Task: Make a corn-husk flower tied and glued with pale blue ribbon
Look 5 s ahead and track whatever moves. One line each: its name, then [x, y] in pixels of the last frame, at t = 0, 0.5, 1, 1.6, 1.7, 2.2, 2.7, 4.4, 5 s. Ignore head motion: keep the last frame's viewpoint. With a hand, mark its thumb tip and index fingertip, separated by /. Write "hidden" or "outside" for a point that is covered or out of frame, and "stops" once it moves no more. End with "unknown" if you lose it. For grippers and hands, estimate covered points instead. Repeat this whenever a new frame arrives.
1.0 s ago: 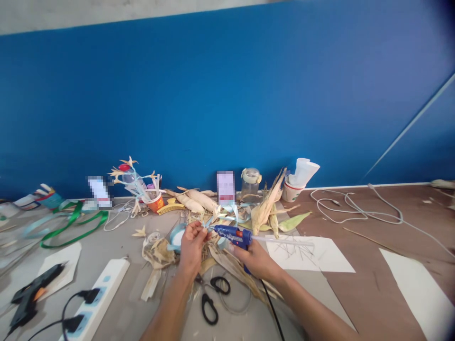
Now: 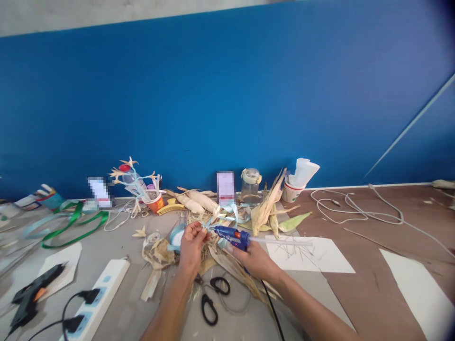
blue hot glue gun: [235, 238] [238, 240] [241, 229] [244, 222] [241, 224] [241, 223] [242, 223] [230, 241] [231, 241]
corn-husk flower sprig: [203, 229] [200, 228] [199, 227] [230, 280] [227, 281] [246, 275] [246, 274] [200, 227] [201, 227]
pale blue ribbon: [212, 224] [209, 224] [208, 224] [210, 227] [207, 230] [207, 232] [207, 232] [212, 221] [212, 220]
left hand: [207, 227]/[200, 225] [201, 225]/[194, 224] [199, 225]/[191, 223] [226, 286]/[227, 270] [225, 281]/[225, 270] [234, 276]/[230, 263] [234, 276]/[231, 259] [202, 225]/[195, 224] [202, 225]/[196, 224]
right hand: [231, 247]/[229, 251] [232, 251]/[231, 248] [237, 237]/[237, 231] [247, 234]/[244, 215] [245, 235]/[243, 216] [242, 238]/[242, 217] [245, 237]/[242, 216] [225, 251]/[223, 250] [224, 251]/[221, 250]

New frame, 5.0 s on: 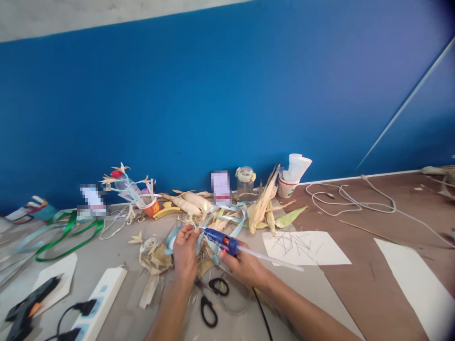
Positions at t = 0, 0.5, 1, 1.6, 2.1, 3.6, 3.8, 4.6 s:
blue hot glue gun: [225, 242] [226, 242] [226, 243] [237, 249] [231, 263] stops
corn-husk flower sprig: [197, 229] [197, 229] [196, 229] [205, 227] [215, 226] [219, 228] stops
pale blue ribbon: [208, 222] [208, 222] [208, 223] [215, 238] stops
right hand: [221, 252]/[218, 251] [222, 251]/[217, 247] [222, 253]/[224, 252] [244, 258]/[247, 249] [215, 242]/[207, 236] [217, 234]/[216, 235] stops

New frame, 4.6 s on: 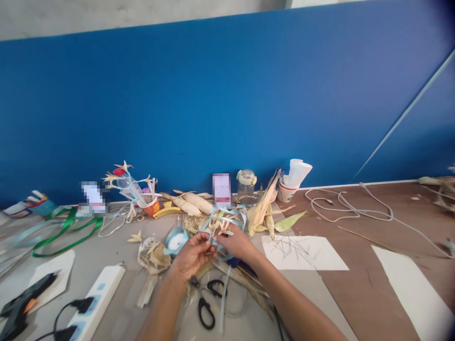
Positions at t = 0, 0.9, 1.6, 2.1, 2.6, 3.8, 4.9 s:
pale blue ribbon: [214, 240] [214, 241] [211, 236] [212, 237] [210, 235] [218, 229] [212, 234]
left hand: [213, 242]/[208, 240] [215, 244]/[211, 243] [209, 236]/[202, 236] [209, 236]/[203, 236] [205, 233]/[199, 234] [210, 238]/[204, 238] [208, 238]/[202, 236]
right hand: [219, 238]/[216, 239] [218, 239]/[215, 240] [217, 236]/[221, 241] [212, 230]/[212, 231] [211, 230]/[210, 231] [228, 221]/[225, 227] [219, 236]/[217, 245]

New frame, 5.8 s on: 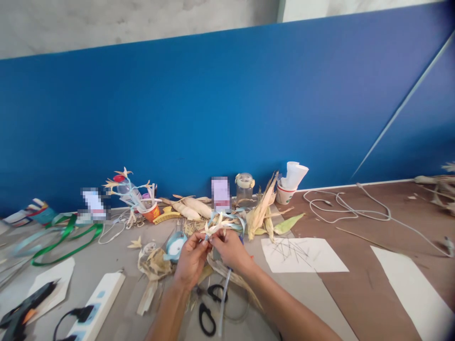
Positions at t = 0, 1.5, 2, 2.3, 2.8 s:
left hand: [210, 241]/[207, 239] [214, 242]/[210, 240] [210, 238]/[205, 238] [203, 235]/[196, 235] [201, 236]/[196, 237]
right hand: [212, 238]/[215, 245] [218, 240]/[216, 243] [215, 239]/[215, 247] [214, 243]/[210, 238] [219, 243]/[224, 249]

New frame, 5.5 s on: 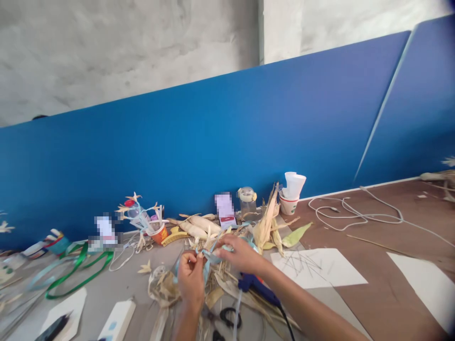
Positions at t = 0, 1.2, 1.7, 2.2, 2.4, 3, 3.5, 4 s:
corn-husk flower sprig: [207, 249] [214, 250] [217, 255] [219, 246] [211, 249] [202, 249] [211, 250] [212, 251]
pale blue ribbon: [212, 257] [223, 246] [227, 242] [240, 256] [220, 249] [208, 253] [218, 251] [222, 266]
left hand: [199, 252]/[195, 262] [210, 258]/[205, 268] [220, 264]/[213, 277] [209, 257]/[201, 268] [203, 253]/[196, 266] [199, 253]/[192, 266] [204, 259]/[200, 271] [201, 254]/[195, 267]
right hand: [218, 251]/[216, 248] [234, 243]/[224, 242] [225, 229]/[226, 230] [229, 246]/[229, 247] [229, 251]/[222, 243] [211, 257]/[216, 264] [221, 256]/[218, 245] [229, 261]/[224, 254]

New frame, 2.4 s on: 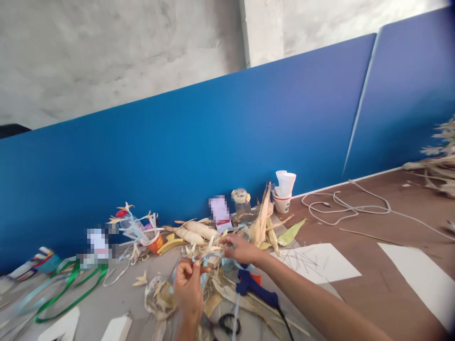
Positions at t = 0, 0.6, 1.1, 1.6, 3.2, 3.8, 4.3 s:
corn-husk flower sprig: [207, 255] [198, 256] [207, 256] [208, 257] [218, 243] stops
pale blue ribbon: [215, 254] [204, 259] [213, 257] [218, 271] [210, 255] stops
right hand: [225, 255]/[218, 248] [207, 263]/[212, 270] [216, 261]/[213, 250] [224, 265]/[219, 259] [219, 251]/[218, 255] stops

